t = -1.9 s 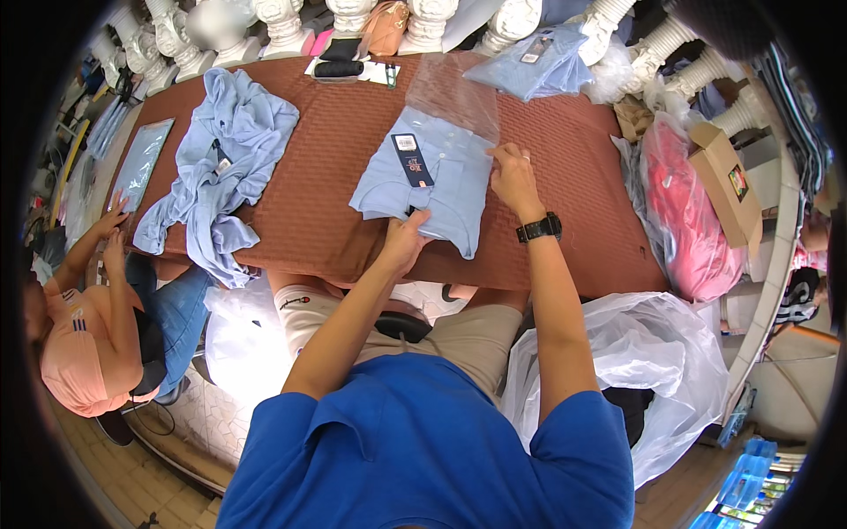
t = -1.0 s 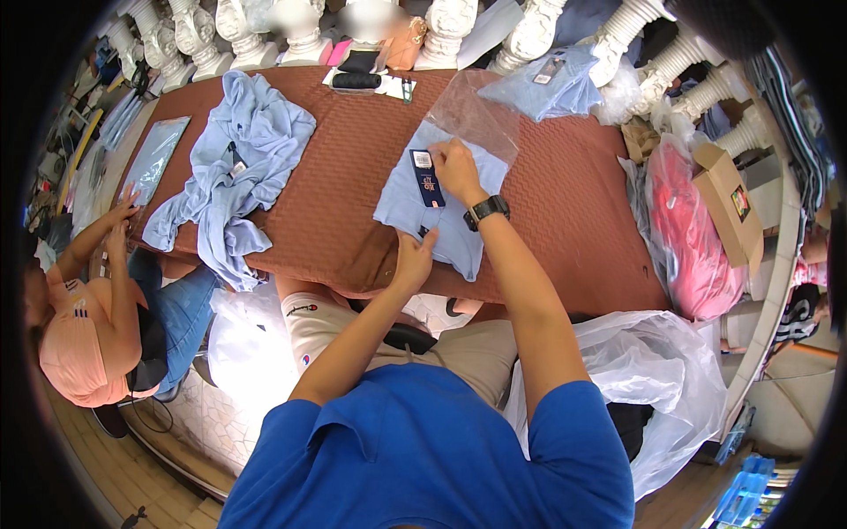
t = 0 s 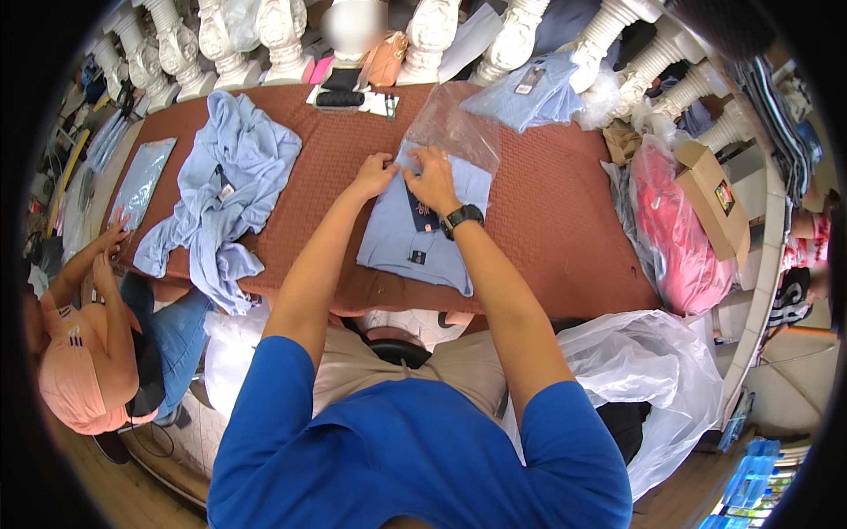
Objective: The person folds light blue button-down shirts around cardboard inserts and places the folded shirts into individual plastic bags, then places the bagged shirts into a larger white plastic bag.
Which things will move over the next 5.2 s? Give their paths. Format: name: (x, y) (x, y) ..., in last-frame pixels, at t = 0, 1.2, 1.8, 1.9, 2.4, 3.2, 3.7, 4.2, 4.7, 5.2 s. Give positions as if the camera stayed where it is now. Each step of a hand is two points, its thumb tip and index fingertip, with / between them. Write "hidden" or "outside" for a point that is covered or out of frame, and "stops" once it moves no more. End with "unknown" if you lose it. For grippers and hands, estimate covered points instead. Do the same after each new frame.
folded light blue shirt with tag: (426, 221) (436, 221) (433, 218) (433, 218) (433, 215) (434, 214) (431, 213) (440, 199) stops
clear plastic shirt bag: (451, 132) (460, 140) (457, 143) (457, 143) (457, 143) (457, 143) (457, 143) (462, 148) (470, 146) (462, 148)
left hand: (398, 163)/(390, 155) (410, 175)/(396, 152) (392, 234)/(380, 216) (390, 241)/(382, 228) (401, 242)/(400, 231) (436, 237)/(434, 230) (437, 248)/(430, 238) (447, 235)/(441, 219) (449, 232)/(437, 217) (445, 242)/(430, 221)
right hand: (407, 169)/(411, 154) (419, 177)/(410, 165) (482, 241)/(491, 249) (470, 253)/(480, 259) (460, 252)/(475, 250) (460, 252)/(479, 250) (485, 227)/(505, 200) (489, 216)/(481, 203) (424, 185)/(429, 156) (424, 176)/(409, 161)

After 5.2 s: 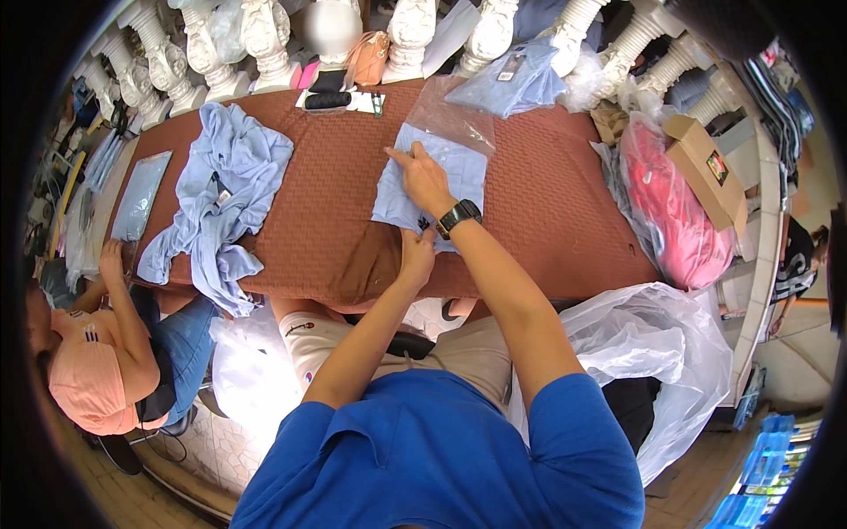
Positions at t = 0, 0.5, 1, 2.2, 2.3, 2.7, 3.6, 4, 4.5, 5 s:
folded light blue shirt with tag: (430, 184) (421, 186) (428, 180) (412, 179) (412, 178) (420, 181) (395, 171) (398, 170) (441, 137) (417, 191)
clear plastic shirt bag: (443, 134) (433, 139) (441, 142) (424, 143) (424, 143) (436, 146) (402, 146) (406, 148) (436, 111) (424, 164)
left hand: (435, 228)/(418, 209) (424, 224)/(404, 206) (432, 216)/(412, 194) (418, 211)/(399, 191) (419, 210)/(399, 190) (426, 210)/(408, 190) (407, 208)/(380, 188) (411, 204)/(384, 184) (433, 205)/(451, 158) (437, 239)/(451, 205)
right hand: (407, 164)/(391, 151) (473, 193)/(471, 177) (471, 197)/(471, 184) (471, 196)/(464, 190) (471, 196)/(465, 192) (439, 186)/(436, 166) (423, 194)/(412, 182) (425, 193)/(425, 185) (423, 205)/(420, 194) (462, 224)/(461, 223)

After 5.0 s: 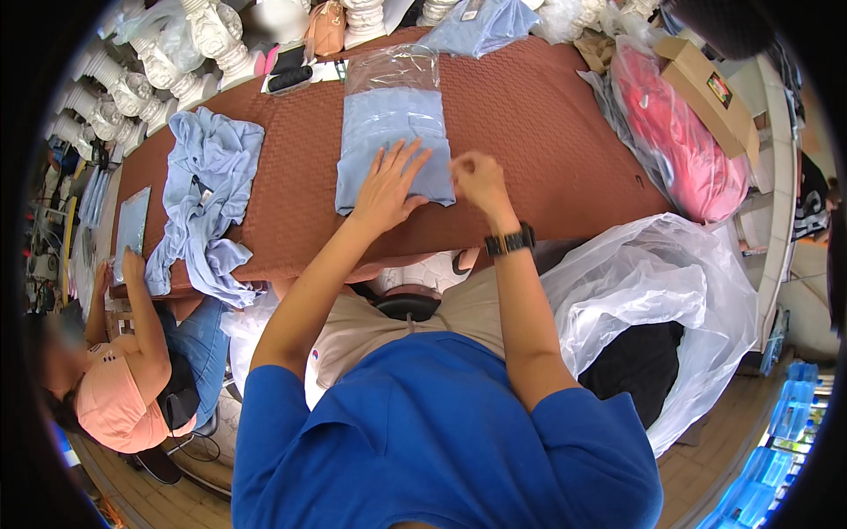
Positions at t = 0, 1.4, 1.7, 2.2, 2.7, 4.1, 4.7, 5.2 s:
folded light blue shirt with tag: (393, 148) (387, 137) (392, 137) (392, 134) (385, 123) (388, 126) (398, 131) (396, 121)
left hand: (421, 193)/(428, 155) (434, 188)/(433, 169) (360, 157)/(335, 147) (396, 180)/(369, 141) (398, 144)/(395, 141) (407, 124)/(399, 127) (417, 175)/(435, 147) (413, 178)/(427, 155)
right hand: (446, 173)/(445, 173) (422, 146)/(421, 139) (462, 153)/(467, 156) (445, 152)/(443, 158) (440, 154)/(447, 136) (395, 172)/(396, 181) (410, 177)/(401, 176) (406, 195)/(394, 198)

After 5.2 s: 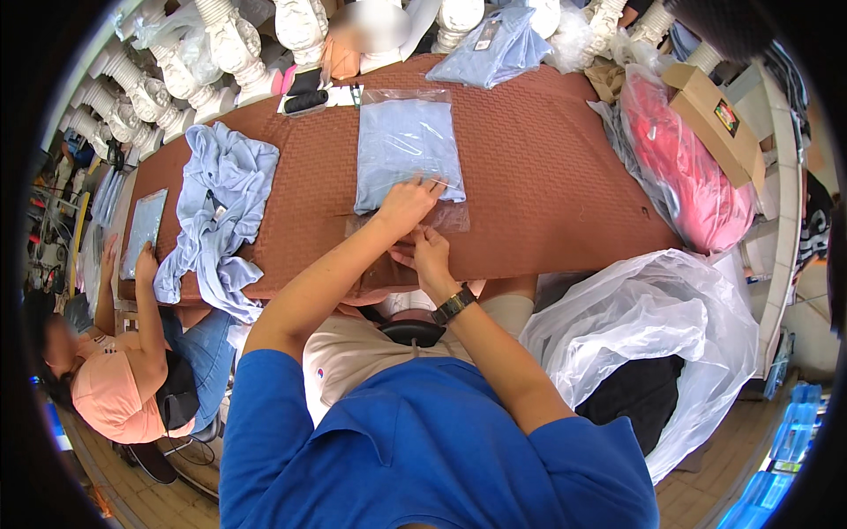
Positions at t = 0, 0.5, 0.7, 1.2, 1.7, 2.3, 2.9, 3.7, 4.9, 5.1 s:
folded light blue shirt with tag: (409, 151) (400, 154) (403, 157) (405, 166) (405, 175) (393, 135) (399, 197) stops
clear plastic shirt bag: (409, 160) (401, 177) (406, 178) (407, 192) (408, 198) (392, 130) (402, 218) stops
left hand: (424, 207)/(438, 185) (407, 201)/(417, 188) (397, 214)/(406, 198) (368, 222)/(362, 214) (403, 236)/(411, 215) (383, 129)/(384, 117) (394, 319)/(392, 285) (415, 279)/(405, 246) (428, 237)/(412, 205) (415, 305)/(411, 274)
right hand: (416, 224)/(405, 227) (415, 245)/(406, 247) (420, 246)/(411, 252) (433, 232)/(439, 206) (457, 237)/(467, 226) (343, 100)/(358, 100) (386, 300)/(386, 278) (418, 286)/(414, 278) (412, 299)/(405, 288) (421, 315)/(415, 299)

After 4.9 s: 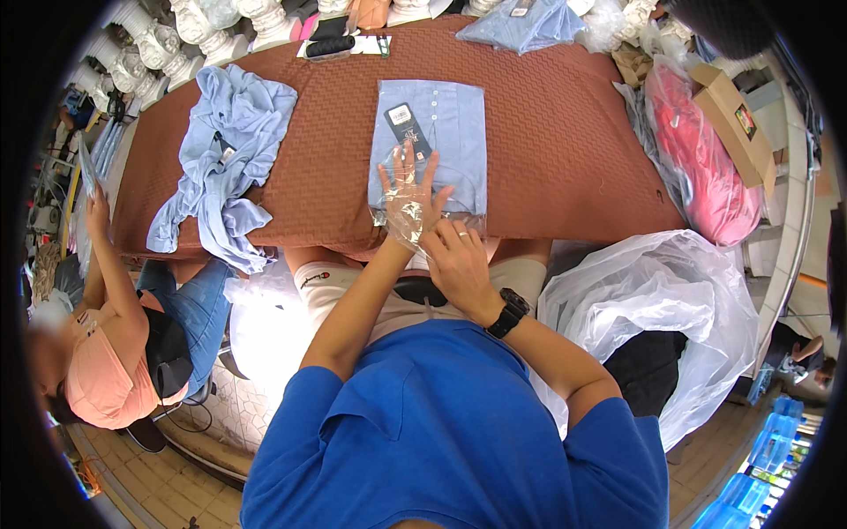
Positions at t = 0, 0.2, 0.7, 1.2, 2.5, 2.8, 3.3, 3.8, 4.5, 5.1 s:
left hand: (450, 191)/(437, 156) (430, 260)/(429, 228) (393, 243)/(379, 227) (384, 214)/(380, 200) (397, 195)/(391, 193) (356, 223)/(353, 220) (345, 239)/(335, 230) (370, 226)/(355, 217) (363, 237)/(374, 239) (422, 258)/(428, 229)
right hand: (433, 250)/(428, 239) (441, 268)/(437, 251) (461, 268)/(458, 242) (447, 200)/(442, 191) (416, 167)/(414, 162) (454, 203)/(451, 196) (455, 254)/(449, 229) (433, 213)/(428, 188) (423, 248)/(416, 225) (435, 254)/(434, 244)

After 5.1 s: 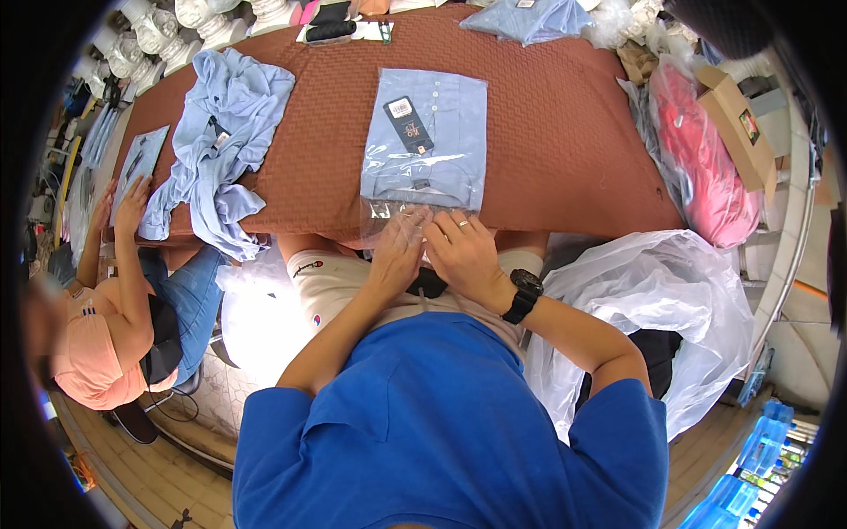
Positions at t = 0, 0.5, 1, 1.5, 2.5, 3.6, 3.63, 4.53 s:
left hand: (418, 247)/(425, 218) (444, 205)/(425, 168) (438, 205)/(425, 185) (427, 188)/(426, 155) (448, 191)/(433, 157) (420, 237)/(419, 201) (423, 230)/(420, 193) (417, 244)/(411, 206)
right hand: (432, 244)/(432, 234) (431, 247)/(430, 235) (430, 246)/(428, 233) (430, 249)/(426, 238) (429, 252)/(430, 246) (425, 255)/(418, 242) (425, 255)/(419, 242) (427, 259)/(423, 249)

